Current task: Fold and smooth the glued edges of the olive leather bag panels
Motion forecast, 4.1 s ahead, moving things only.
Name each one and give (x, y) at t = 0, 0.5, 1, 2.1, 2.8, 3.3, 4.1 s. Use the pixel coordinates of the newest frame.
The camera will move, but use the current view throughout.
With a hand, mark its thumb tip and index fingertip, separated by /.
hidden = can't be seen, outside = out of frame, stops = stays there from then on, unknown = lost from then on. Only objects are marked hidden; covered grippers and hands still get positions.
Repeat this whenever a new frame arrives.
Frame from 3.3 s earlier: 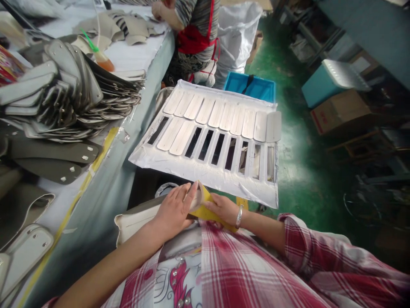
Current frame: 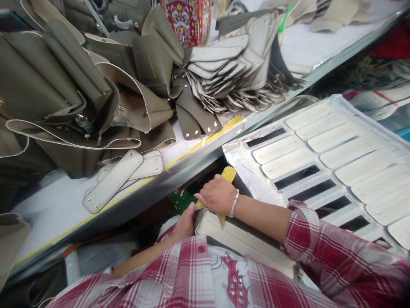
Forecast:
yellow plastic scraper tool: (217, 188) (226, 191) (220, 185) outside (181, 256) (198, 249) (199, 265)
olive leather bag body: hidden (243, 244) (246, 240) (224, 233) (238, 248) (240, 243) (243, 236)
right hand: (195, 196)/(205, 198) (203, 196)/(212, 198) (199, 201)/(209, 200) (260, 305)/(257, 293) (190, 243)/(188, 248) (203, 241)/(200, 245) (206, 251)/(202, 256)

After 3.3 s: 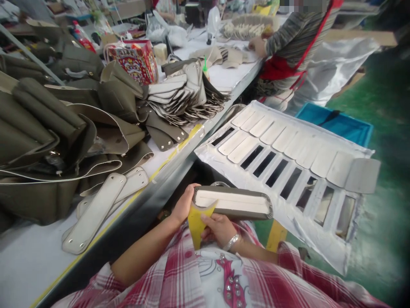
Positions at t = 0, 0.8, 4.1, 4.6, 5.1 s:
yellow plastic scraper tool: (197, 224) (187, 220) hidden hidden (292, 211)
studded olive leather base panel: (95, 213) (95, 213) (96, 210) (75, 194) (203, 241)

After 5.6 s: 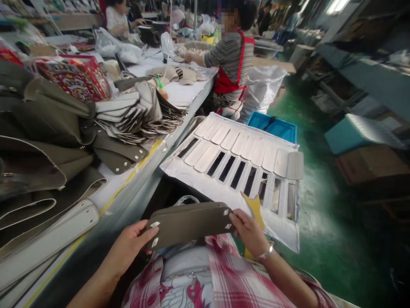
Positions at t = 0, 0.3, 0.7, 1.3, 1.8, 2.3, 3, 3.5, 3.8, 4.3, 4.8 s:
studded olive leather base panel: (190, 224) (186, 222) (188, 219) (190, 218) (188, 219) (190, 219) (189, 219) (191, 218) (190, 216) (189, 214) (194, 220)
left hand: (156, 228)/(159, 232) (158, 223)/(150, 235) (158, 221)/(146, 236) (150, 219)/(144, 231) (151, 221)/(144, 232) (149, 225)/(145, 211) (229, 229)/(224, 204) (230, 230)/(226, 205) (230, 228)/(225, 204) (229, 225)/(224, 202) (152, 205)/(148, 203)
right hand: (228, 214)/(231, 223) (225, 210)/(230, 217) (224, 208)/(230, 218) (220, 207)/(228, 218) (219, 208)/(226, 218) (219, 208)/(227, 218) (227, 210)/(233, 218) (227, 210)/(232, 217) (226, 210)/(233, 216) (226, 209)/(235, 214) (220, 211)/(226, 193)

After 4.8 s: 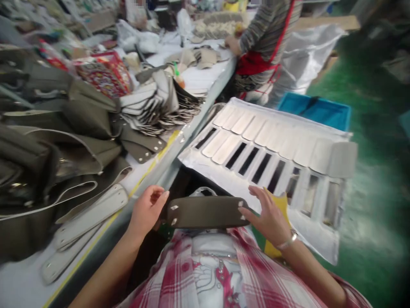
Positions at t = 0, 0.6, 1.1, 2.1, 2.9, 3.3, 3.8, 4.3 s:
studded olive leather base panel: (208, 212) (196, 209) (196, 209) (194, 207) (197, 210) (198, 211) (196, 212) (197, 217)
left hand: (167, 194)/(164, 192) (163, 207)/(160, 216) (163, 208)/(160, 216) (167, 208)/(169, 196) (169, 208)/(169, 192) (189, 226)/(189, 199) (190, 227)/(188, 201) (186, 215)/(187, 201)
right hand: (236, 206)/(244, 187) (177, 222)/(177, 196) (176, 223)/(175, 197) (171, 226)/(170, 199) (218, 215)/(216, 192) (205, 225)/(203, 196) (191, 212)/(202, 198) (187, 205)/(198, 200)

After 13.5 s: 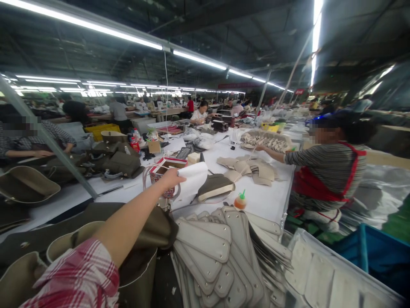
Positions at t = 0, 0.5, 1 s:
white paper sheet: (190, 184) (225, 301) outside
left hand: (188, 181)/(186, 177) (197, 269)/(205, 249) (218, 307)/(237, 306)

